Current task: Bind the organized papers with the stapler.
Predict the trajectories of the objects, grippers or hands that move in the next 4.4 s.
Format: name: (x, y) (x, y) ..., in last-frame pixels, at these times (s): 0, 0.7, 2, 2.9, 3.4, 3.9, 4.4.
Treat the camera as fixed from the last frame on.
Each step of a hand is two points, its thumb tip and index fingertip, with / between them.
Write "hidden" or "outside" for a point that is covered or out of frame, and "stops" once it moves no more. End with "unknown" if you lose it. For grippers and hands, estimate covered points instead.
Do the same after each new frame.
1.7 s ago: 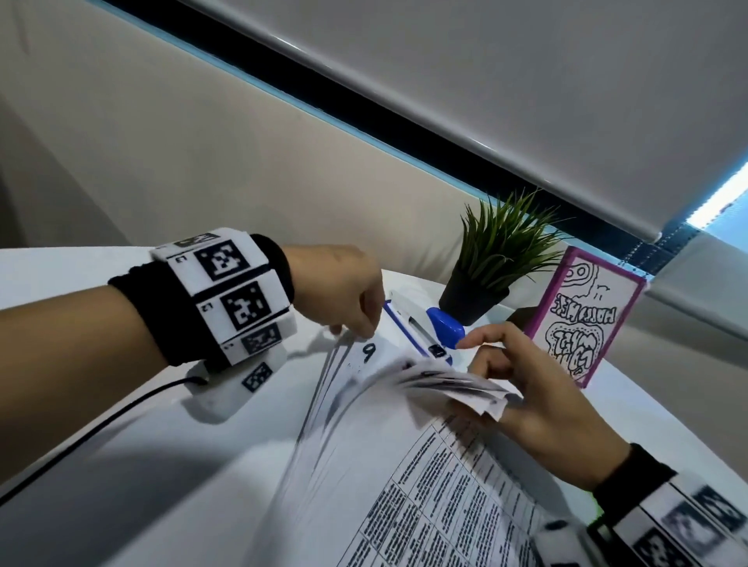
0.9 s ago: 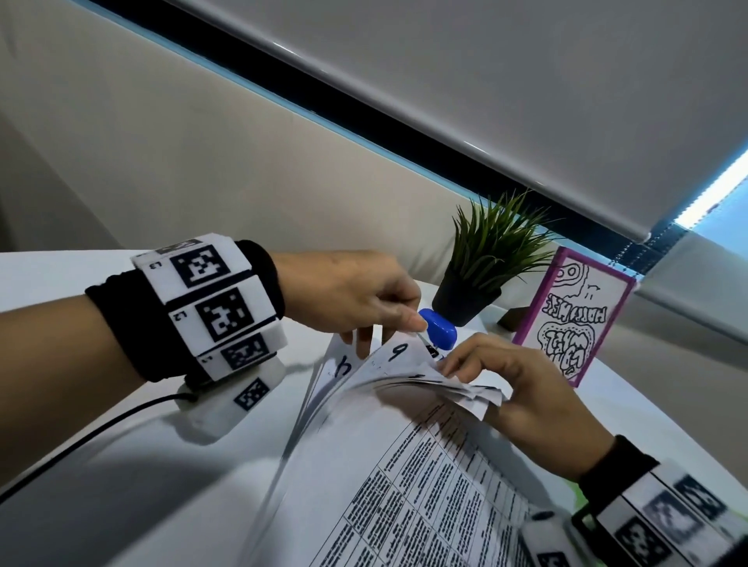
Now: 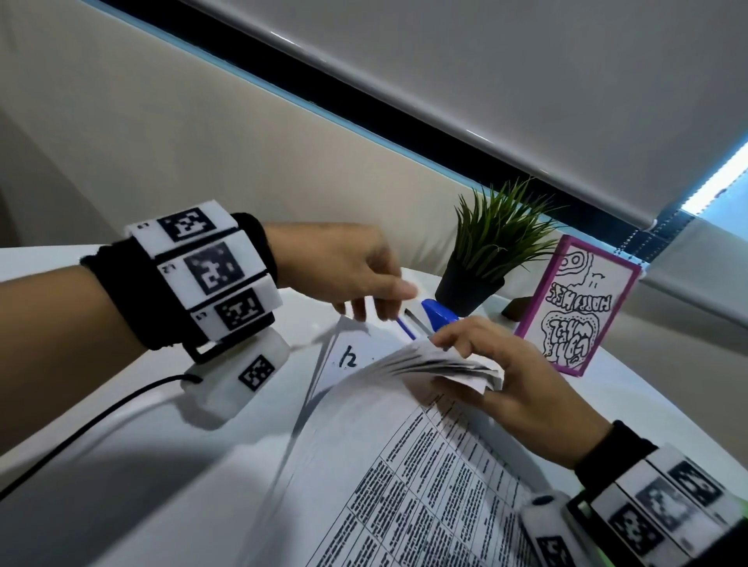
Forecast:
stack of printed papers: (395, 474) (400, 476) (404, 476) stops
left hand: (413, 296)/(391, 321) (388, 321)/(372, 314) (403, 331)/(376, 326) (412, 304)/(394, 322) (428, 356)/(423, 367) (417, 350)/(392, 358) (417, 331)/(402, 347)
right hand: (437, 386)/(446, 376) (450, 384)/(439, 374) (462, 398)/(446, 330) (469, 403)/(486, 404) (478, 392)/(476, 388) (469, 402)/(482, 402) (465, 399)/(455, 359)

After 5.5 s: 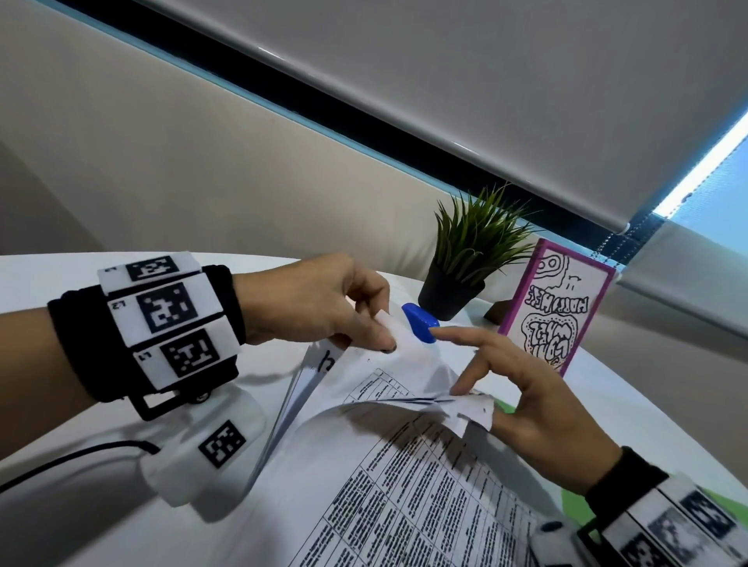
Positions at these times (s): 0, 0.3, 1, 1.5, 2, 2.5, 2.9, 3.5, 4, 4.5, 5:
stack of printed papers: (383, 482) (389, 486) (368, 492) (375, 490) (381, 493) (381, 497) (377, 511) (389, 540) (384, 501) (369, 481) (370, 481)
printed sheet numbered 11: hidden hidden (301, 382) (322, 378) (320, 376) (358, 300) (325, 112) (392, 311) hidden hidden hidden
left hand: (394, 346)/(364, 331) (369, 323)/(352, 335) (401, 323)/(383, 330) (335, 341)/(324, 335) (332, 365)/(332, 363) (318, 315)/(293, 327) (204, 8)/(224, 6) (330, 281)/(321, 295) (314, 440)/(324, 464) (323, 325)/(330, 312) (359, 334)/(355, 329)
right hand: (445, 406)/(456, 398) (454, 407)/(435, 388) (441, 416)/(454, 413) (443, 422)/(444, 418) (445, 424)/(455, 419) (448, 424)/(450, 421) (460, 426)/(463, 423) (487, 437)/(499, 436) (448, 395)/(473, 389) (444, 386)/(434, 355) (432, 393)/(412, 379)

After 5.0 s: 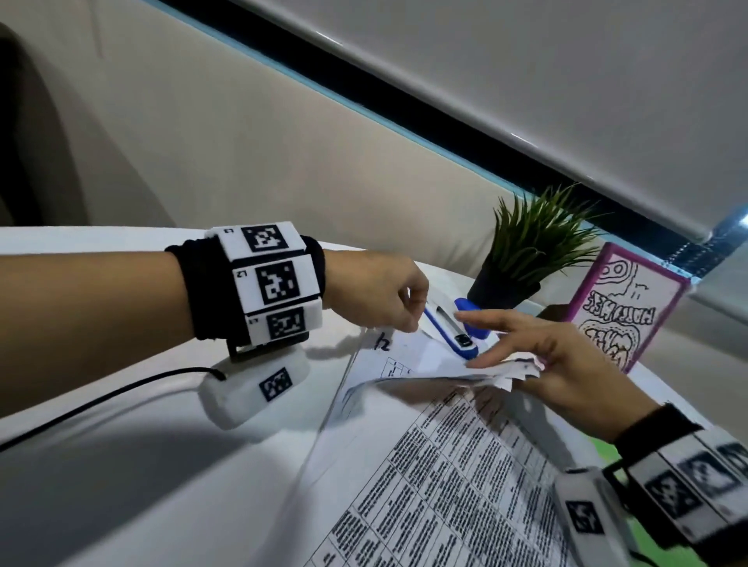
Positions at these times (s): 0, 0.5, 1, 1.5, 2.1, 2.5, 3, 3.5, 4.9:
stack of printed papers: (421, 462) (423, 460) (428, 462) (431, 461) (426, 468) (433, 465) (429, 473) (430, 471) (438, 472)
left hand: (417, 323)/(414, 318) (414, 317)/(410, 303) (458, 325)/(406, 297) (474, 317)/(422, 304) (415, 330)/(416, 326) (449, 325)/(455, 318) (391, 320)/(376, 311) (444, 301)/(422, 319) (433, 345)/(403, 325)
right hand: (487, 386)/(468, 371) (478, 375)/(467, 366) (484, 384)/(467, 362) (488, 386)/(476, 369) (513, 405)/(486, 388) (496, 386)/(497, 370) (493, 395)/(481, 380) (508, 393)/(505, 386) (499, 404)/(493, 343)

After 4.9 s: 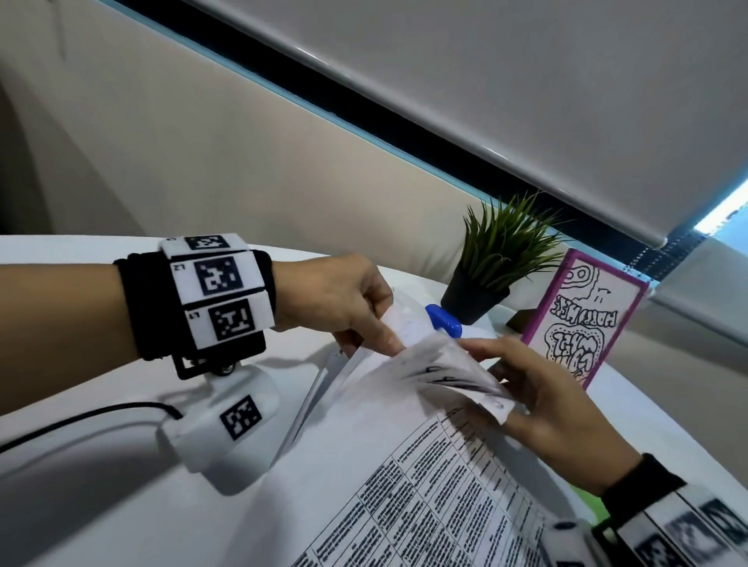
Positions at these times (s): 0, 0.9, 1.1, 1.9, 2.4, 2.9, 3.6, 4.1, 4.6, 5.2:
left hand: (398, 351)/(368, 332) (398, 324)/(388, 346) (431, 408)/(398, 399) (357, 344)/(357, 328) (386, 334)/(360, 322) (385, 292)/(375, 316) (396, 326)/(412, 298) (365, 325)/(350, 331) (364, 335)/(370, 321) (420, 307)/(370, 299)
right hand: (464, 408)/(458, 348) (470, 405)/(485, 404) (469, 398)/(483, 389) (479, 411)/(452, 410) (466, 406)/(436, 389) (471, 408)/(465, 377) (488, 422)/(466, 423) (477, 412)/(470, 371) (478, 424)/(461, 413) (472, 425)/(465, 414)

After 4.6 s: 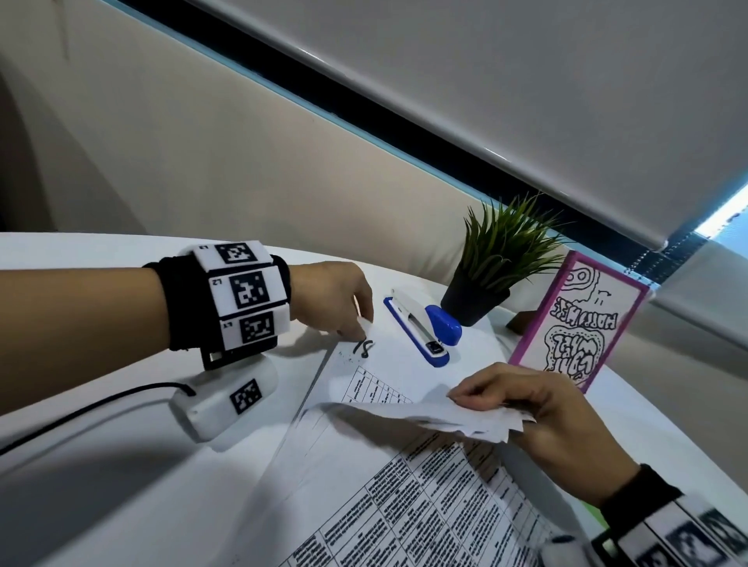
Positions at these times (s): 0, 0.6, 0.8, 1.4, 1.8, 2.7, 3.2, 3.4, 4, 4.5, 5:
left hand: (363, 335)/(369, 322) (419, 307)/(370, 299) (407, 317)/(381, 305) (376, 357)/(372, 335) (451, 318)/(424, 347) (409, 305)/(374, 301) (432, 317)/(385, 309) (430, 315)/(383, 315) (421, 297)/(381, 303) (378, 338)/(367, 326) (414, 308)/(376, 307)
right hand: (476, 425)/(460, 414) (471, 426)/(463, 415) (472, 426)/(463, 418) (479, 426)/(464, 418) (478, 418)/(469, 414) (480, 411)/(471, 410) (471, 411)/(465, 415) (471, 411)/(465, 415) (473, 405)/(472, 335) (472, 418)/(477, 416) (467, 416)/(497, 422)

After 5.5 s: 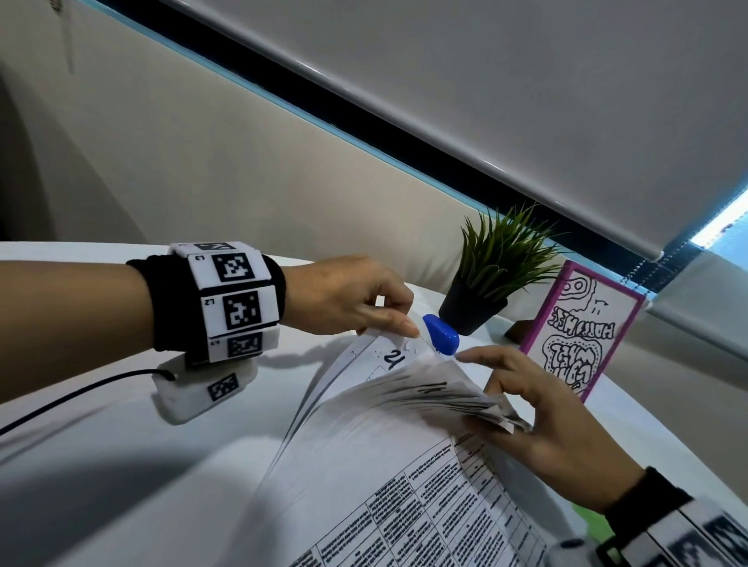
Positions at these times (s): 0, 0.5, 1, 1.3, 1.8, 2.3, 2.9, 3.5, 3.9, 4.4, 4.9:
stack of printed papers: (402, 491) (402, 493) (402, 493) (402, 491) (398, 497) (399, 498) (400, 497) (400, 501) (401, 498) outside outside
left hand: (420, 324)/(379, 325) (397, 306)/(358, 309) (389, 379)/(381, 337) (398, 346)/(401, 337) (365, 340)/(360, 329) (393, 351)/(384, 326) (399, 317)/(374, 318) (395, 366)/(406, 325) (357, 336)/(336, 329) (405, 363)/(338, 395) (406, 533)/(333, 467)
right hand: (466, 423)/(493, 426) (464, 424)/(492, 431) (464, 423)/(486, 428) (463, 422)/(490, 423) (464, 439)/(447, 421) (456, 437)/(468, 444) (461, 431)/(462, 376) (457, 441)/(452, 440) (456, 432)/(455, 411) (486, 404)/(499, 358) outside

